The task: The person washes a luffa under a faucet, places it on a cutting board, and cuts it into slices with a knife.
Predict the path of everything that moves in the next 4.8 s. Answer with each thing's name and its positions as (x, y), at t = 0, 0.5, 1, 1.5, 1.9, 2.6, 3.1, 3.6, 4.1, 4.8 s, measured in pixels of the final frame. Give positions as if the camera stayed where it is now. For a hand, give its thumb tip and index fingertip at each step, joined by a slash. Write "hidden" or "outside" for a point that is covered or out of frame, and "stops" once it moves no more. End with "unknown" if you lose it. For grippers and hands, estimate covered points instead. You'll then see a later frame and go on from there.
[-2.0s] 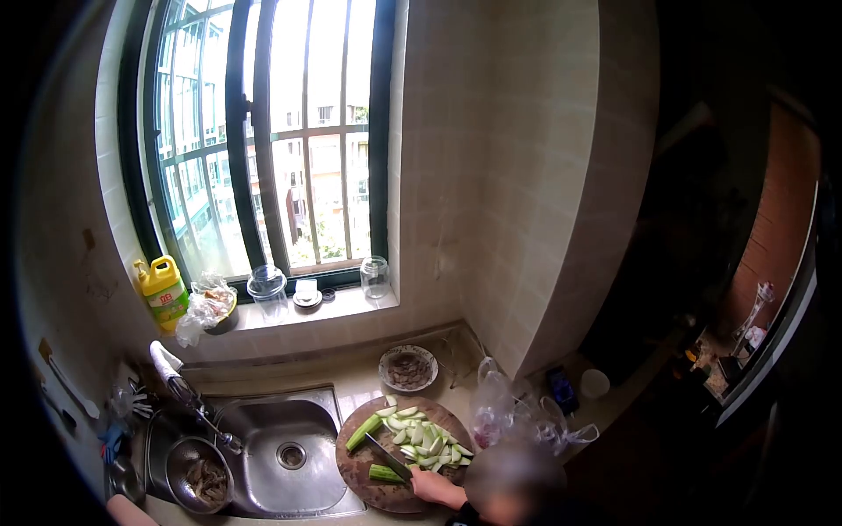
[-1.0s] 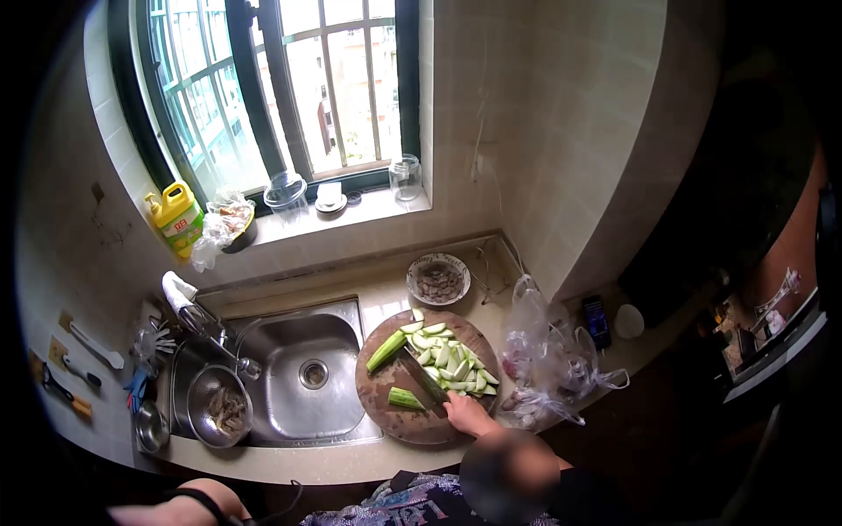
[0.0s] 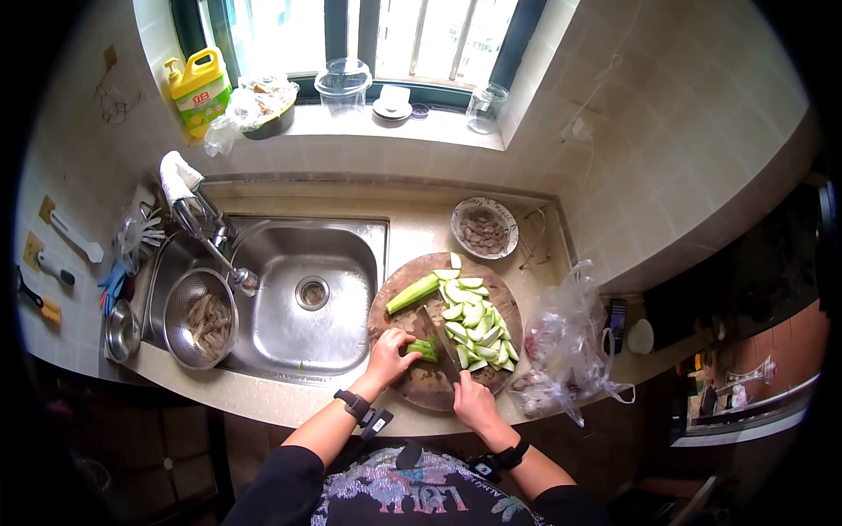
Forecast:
cleaver: (438, 343) (438, 342) (434, 339) (431, 341) (426, 344) (422, 345) (419, 342) (480, 332) (455, 346) (441, 345)
long luffa piece: (412, 293) (412, 293) (412, 293) (412, 293) (412, 293) (412, 293) (412, 293) (412, 293) (409, 295) (405, 330)
left hand: (418, 352)/(411, 338) (412, 349)/(409, 336) (413, 349)/(408, 339) (412, 349)/(407, 338) (411, 350)/(404, 341) (407, 349)/(402, 343) (407, 349)/(401, 345) (421, 308)/(420, 301) (396, 308)/(395, 292) (398, 330)/(389, 313)
right hand: (455, 382)/(461, 377) (452, 382)/(459, 377) (446, 376)/(454, 372) (445, 378)/(453, 374) (441, 379)/(450, 376) (440, 382)/(447, 377) (435, 378)/(443, 374) (495, 372)/(496, 364) (473, 378)/(477, 374) (459, 385)/(462, 374)

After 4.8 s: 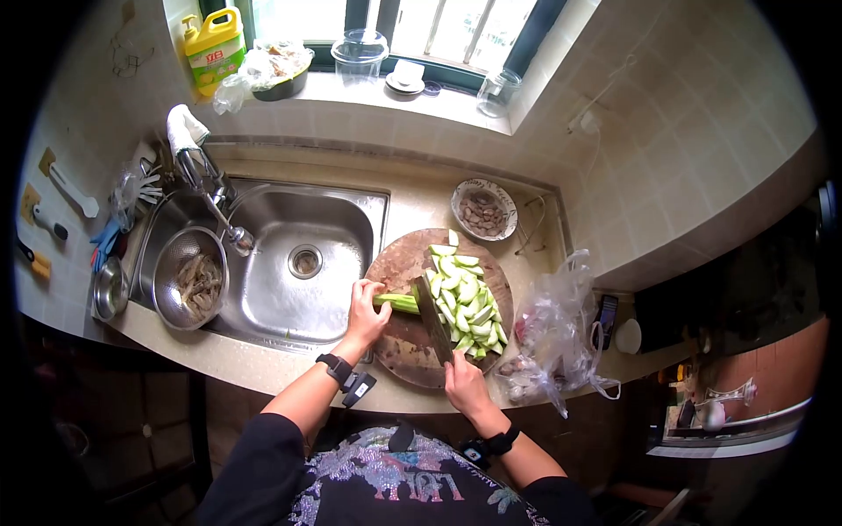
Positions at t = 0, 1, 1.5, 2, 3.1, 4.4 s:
cleaver: (433, 320) (455, 315) (428, 319) (425, 323) (444, 299) (447, 337)
long luffa piece: (397, 302) (405, 313) (403, 311) (406, 310) (419, 308) (412, 326)
left hand: (390, 301)/(383, 283) (397, 323)/(418, 312) (405, 315)/(391, 309) (406, 313)/(397, 307) (402, 315)/(407, 294) (399, 328)/(407, 314)
right hand: (448, 362)/(452, 351) (463, 359)/(466, 352) (441, 361)/(444, 348) (439, 365)/(443, 350) (455, 339)/(459, 332) (464, 376)/(469, 369)

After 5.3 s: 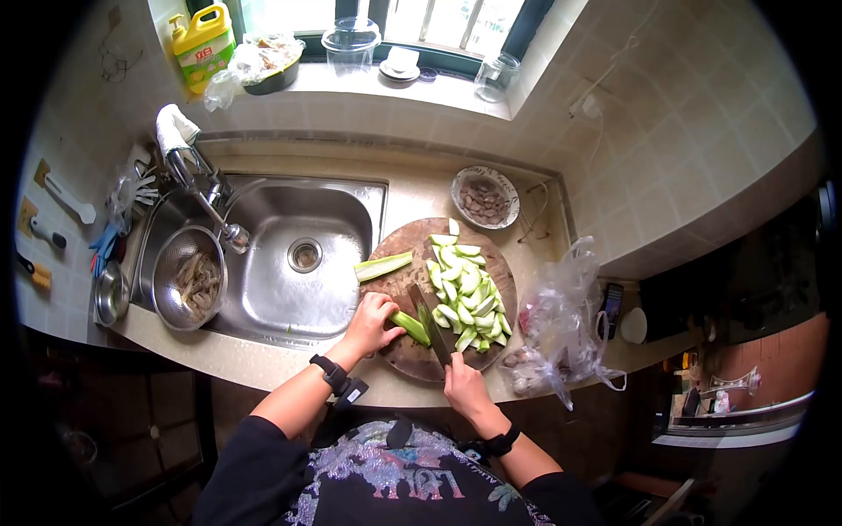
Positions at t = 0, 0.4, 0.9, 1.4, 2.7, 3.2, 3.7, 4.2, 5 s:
cleaver: (430, 325) (429, 318) (426, 325) (420, 325) (413, 323) (411, 315) (399, 308) stops
long luffa piece: (409, 326) (409, 328) (408, 329) (402, 325) (397, 324) (398, 325) (394, 323) (391, 321) (388, 319)
left hand: (400, 327)/(395, 307) (399, 328)/(396, 311) (397, 328)/(395, 312) (389, 321)/(386, 310) (383, 320)/(382, 313) stops
right hand: (446, 364)/(453, 358) (445, 356)/(451, 349) (443, 365)/(450, 359) (438, 365)/(445, 359) (435, 361)/(441, 354) (431, 354)/(437, 348) (421, 346)/(429, 343) stops

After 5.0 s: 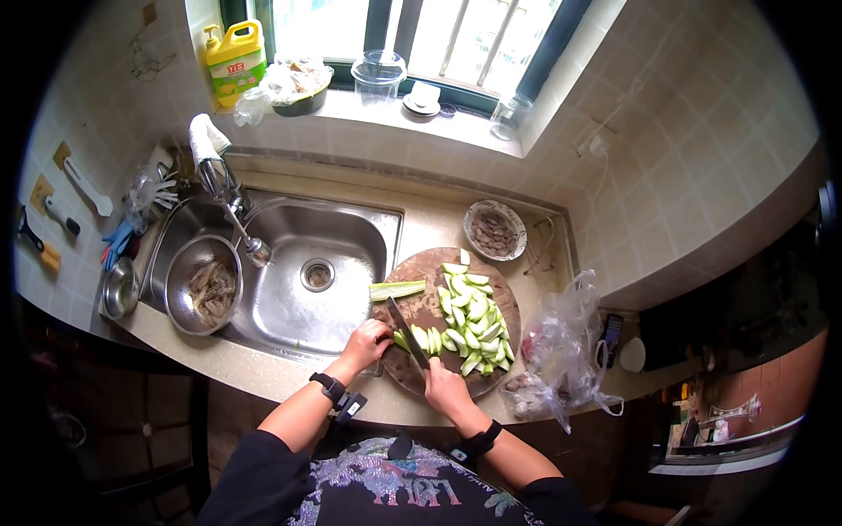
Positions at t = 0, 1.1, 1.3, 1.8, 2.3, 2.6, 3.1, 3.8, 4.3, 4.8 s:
cleaver: (408, 334) (472, 334) (459, 342) (453, 349) (443, 349) (438, 354) (427, 342) (429, 339) (420, 333) (418, 333)
luffa half: (397, 289) (397, 289) (402, 286) (411, 321) (414, 350) (414, 354) (413, 352) (408, 349) stops
left hand: (390, 338)/(388, 333) (422, 306)/(421, 297) (392, 291)/(388, 277) (390, 328)/(398, 315) (395, 344)/(409, 332) (402, 352)/(405, 337) (401, 350)/(402, 334) (395, 344)/(393, 330) stops
right hand: (425, 370)/(434, 367) (484, 374)/(486, 357) (477, 381)/(476, 364) (468, 386)/(470, 378) (460, 386)/(464, 380) (455, 391)/(461, 386) (445, 379)/(453, 376) (443, 378)/(451, 374) (438, 371)/(445, 365) (433, 371)/(440, 367)

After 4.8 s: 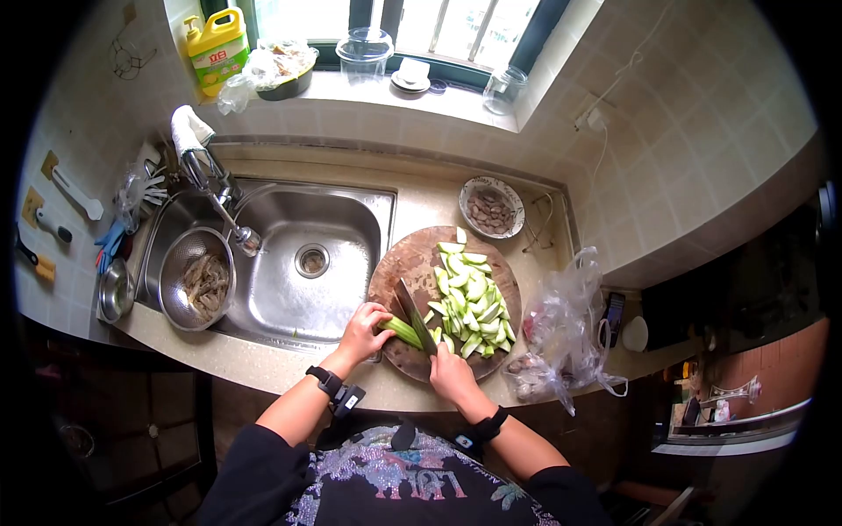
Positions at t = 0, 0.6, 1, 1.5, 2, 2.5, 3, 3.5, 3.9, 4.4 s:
cleaver: (416, 317) (412, 319) (416, 323) (416, 317) (407, 307) (406, 314) (407, 318) (404, 314) (396, 303) (387, 306)
right hand: (432, 355)/(440, 351) (430, 358)/(437, 354) (430, 360)/(439, 355) (430, 354)/(439, 349) (422, 344)/(430, 340) (419, 351)/(428, 347) (422, 355)/(431, 351) (419, 350)/(428, 346) (411, 343)/(420, 339) (406, 347)/(415, 342)

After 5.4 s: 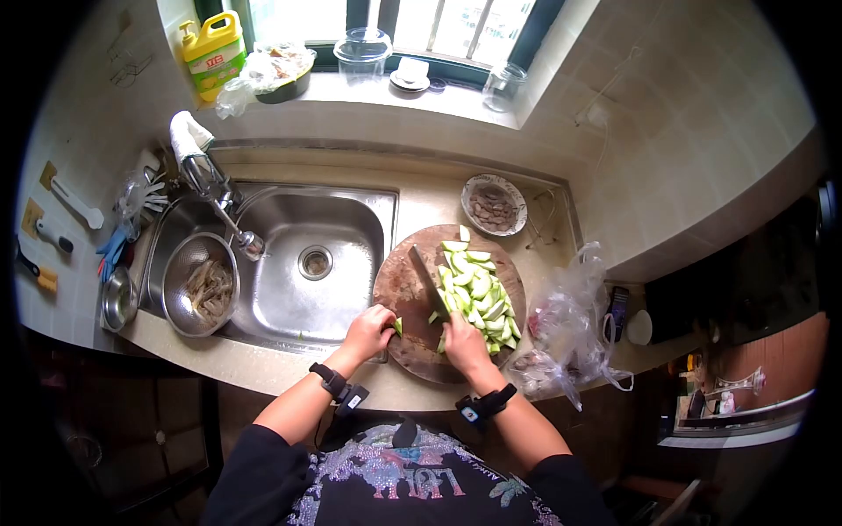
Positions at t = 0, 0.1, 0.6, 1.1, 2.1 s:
cleaver: (429, 284) (452, 275) (475, 307) (483, 337) (458, 324)
luffa half: (397, 325) (408, 318) (440, 274) hidden hidden
left hand: (394, 327)/(392, 318) (405, 322)/(403, 314) (451, 288)/(439, 274) (479, 305)/(474, 287) (342, 302)/(338, 298)
right hand: (446, 322)/(452, 320) (467, 315)/(473, 312) (505, 348)/(513, 334) (497, 367)/(508, 352) (488, 355)/(487, 348)

